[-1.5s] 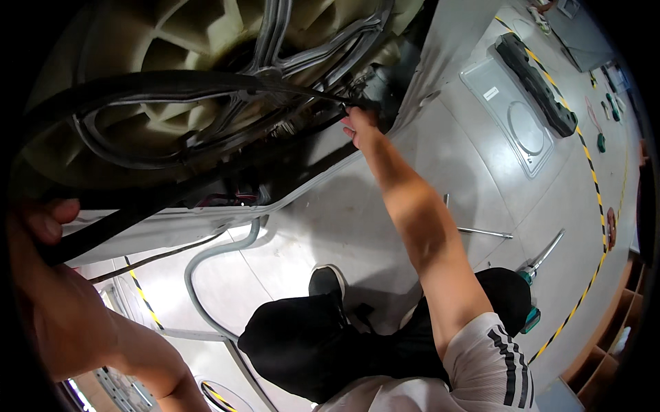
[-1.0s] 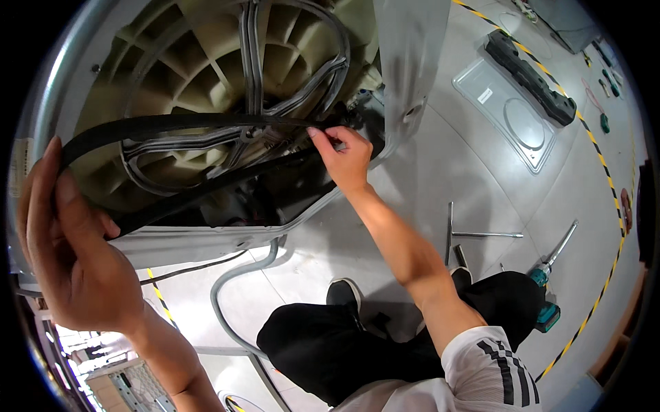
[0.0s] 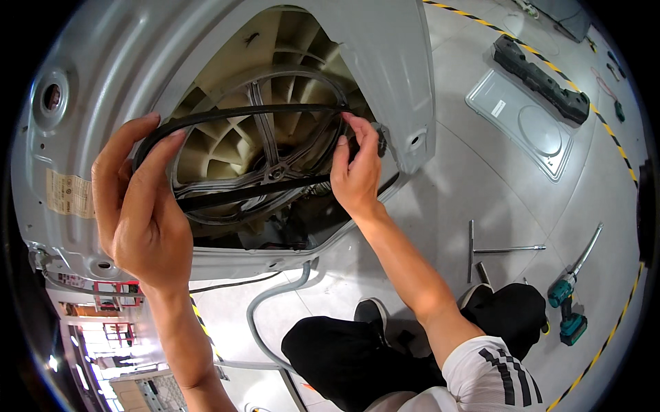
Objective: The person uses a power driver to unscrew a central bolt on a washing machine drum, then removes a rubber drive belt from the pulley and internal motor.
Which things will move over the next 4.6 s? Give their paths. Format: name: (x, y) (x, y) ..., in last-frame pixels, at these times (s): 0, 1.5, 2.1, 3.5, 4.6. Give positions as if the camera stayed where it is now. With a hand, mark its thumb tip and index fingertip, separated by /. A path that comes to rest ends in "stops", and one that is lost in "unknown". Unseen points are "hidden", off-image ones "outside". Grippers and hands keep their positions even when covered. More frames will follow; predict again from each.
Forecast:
black rubber drive belt: (247, 110) (249, 73) (245, 81) (234, 84) (247, 77)
left hand: (152, 162)/(176, 130) (173, 149)/(190, 103) (164, 163)/(186, 114) (160, 181)/(180, 126) (158, 204)/(177, 148)
right hand: (341, 142)/(353, 113) (300, 120)/(325, 90) (303, 103)/(309, 74) (290, 114)/(294, 73) (303, 113)/(308, 65)

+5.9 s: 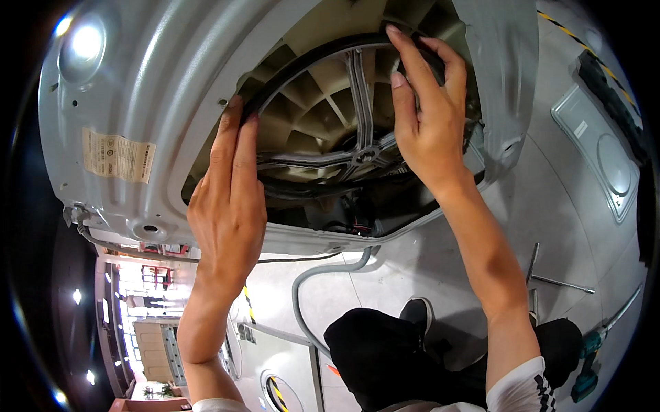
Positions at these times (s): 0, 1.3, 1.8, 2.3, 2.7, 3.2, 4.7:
black rubber drive belt: (315, 54) (301, 39) (293, 49) (322, 73) (305, 86) (298, 93) (286, 110)
spoked metal drum pulley: (366, 157) (416, 135) (425, 121) (364, 136) (350, 153) (344, 157) (347, 158)
left hand: (233, 174)/(247, 117) (227, 171)/(227, 126) (221, 179)/(219, 135) (249, 180)/(247, 135) (248, 181)/(249, 132) (251, 177)/(254, 134) (257, 182)/(244, 152)
right hand: (403, 80)/(386, 40) (309, 97)/(304, 71) (328, 101)/(330, 70) (436, 102)/(406, 58) (514, 169)/(502, 151) (471, 139)/(456, 116) (351, 74)/(333, 59)

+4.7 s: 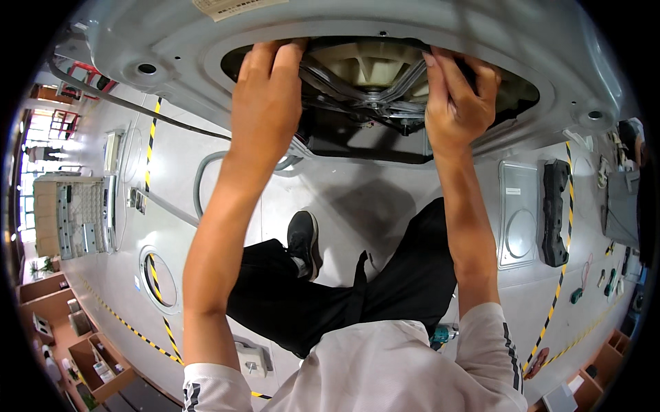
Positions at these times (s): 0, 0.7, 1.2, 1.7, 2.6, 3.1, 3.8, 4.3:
black rubber drive belt: (366, 39) (353, 39) (343, 40) (345, 38) (347, 39) (343, 37) stops
spoked metal drum pulley: (372, 101) (374, 104) (374, 102) (374, 101) (386, 103) (384, 102) (375, 102) (382, 104)
left hand: (286, 68)/(300, 40) (293, 79)/(288, 55) (290, 78)/(283, 59) (293, 67)/(284, 55) (297, 66)/(292, 56) (295, 66)/(287, 58) stops
right hand: (428, 58)/(433, 46) (434, 56)/(437, 44) (425, 51)/(422, 38) (424, 51)/(426, 38) (425, 48)/(436, 37) (415, 46)/(424, 33) (402, 42)/(404, 27) (404, 44)/(410, 27)

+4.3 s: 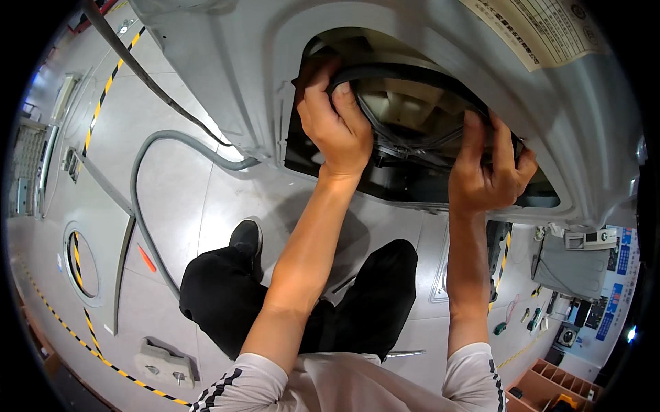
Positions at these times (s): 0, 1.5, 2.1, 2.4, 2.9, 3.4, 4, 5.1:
black rubber drive belt: (418, 73) (391, 65) (393, 63) (394, 64) (419, 72) (411, 70) (400, 66) (385, 62)
spoked metal drum pulley: (407, 150) (403, 143) (403, 143) (403, 142) (407, 143) (402, 146) (395, 143) (399, 140)
left hand: (344, 80)/(333, 59) (358, 76)/(343, 57) (382, 73)/(347, 55) (381, 69)/(346, 56) (379, 69)/(345, 61) (375, 71)/(343, 62) (351, 68)/(329, 60) (338, 76)/(314, 61)
right hand: (472, 112)/(491, 104) (418, 82)/(424, 64) (412, 79)/(420, 63) (412, 81)/(421, 63) (452, 113)/(472, 100) (454, 109)/(469, 100) (440, 94)/(457, 84) (413, 79)/(425, 64)

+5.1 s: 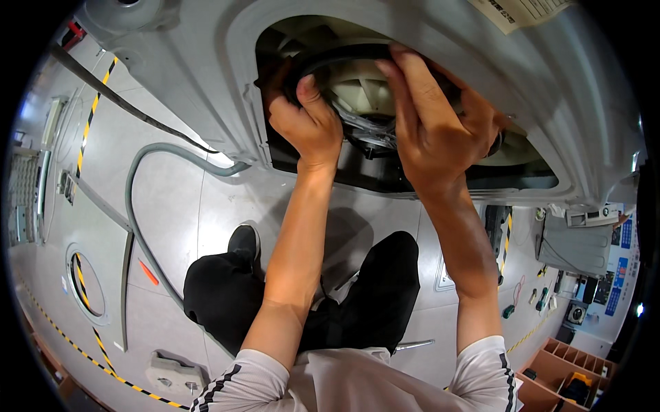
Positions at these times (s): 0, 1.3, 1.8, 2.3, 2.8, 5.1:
black rubber drive belt: (356, 50) (331, 46) (330, 48) (306, 63) (295, 60) hidden
spoked metal drum pulley: (379, 131) (376, 133) (377, 149) (379, 151) (372, 145) hidden
left hand: (309, 71)/(285, 59) (298, 76)/(282, 66) (306, 75)/(286, 64) (308, 74)/(285, 66) (296, 76)/(278, 65) (316, 82)/(294, 80)
right hand: (386, 65)/(396, 47) (363, 67)/(373, 53) (375, 75)/(379, 58) (376, 68)/(381, 48) (366, 65)/(366, 52) (390, 62)/(398, 53)

